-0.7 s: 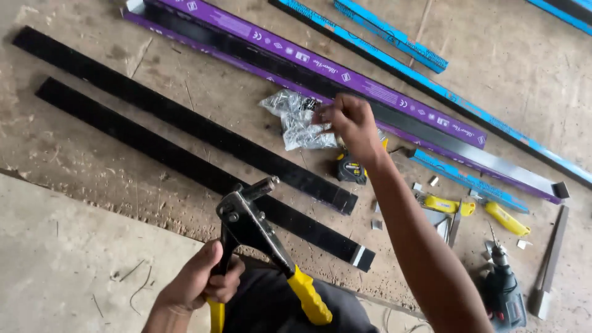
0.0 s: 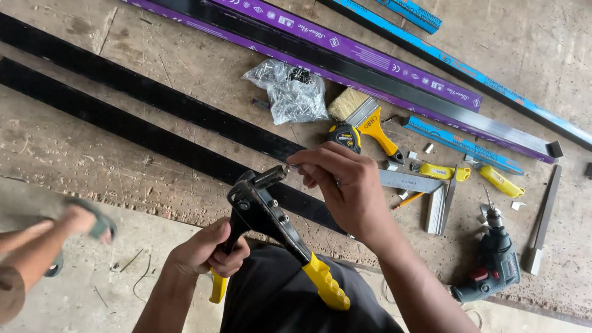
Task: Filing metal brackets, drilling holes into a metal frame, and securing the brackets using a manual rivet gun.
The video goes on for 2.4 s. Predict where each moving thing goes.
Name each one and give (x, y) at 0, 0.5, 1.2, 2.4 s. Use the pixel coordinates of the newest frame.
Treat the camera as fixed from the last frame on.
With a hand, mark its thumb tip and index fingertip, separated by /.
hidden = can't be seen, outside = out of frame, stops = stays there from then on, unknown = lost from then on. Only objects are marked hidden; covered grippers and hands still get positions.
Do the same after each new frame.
manual rivet gun with yellow handles: (270, 222) (275, 222) (279, 226) (481, 243)
small silver rivet: (289, 167) (301, 172) (310, 181) (490, 192)
left hand: (226, 228)/(217, 259) (234, 227)/(224, 260) (239, 232)/(227, 260) (514, 257)/(500, 227)
right hand: (311, 162)/(291, 163) (316, 168)/(301, 169) (332, 176)/(314, 177) (457, 278)/(455, 253)

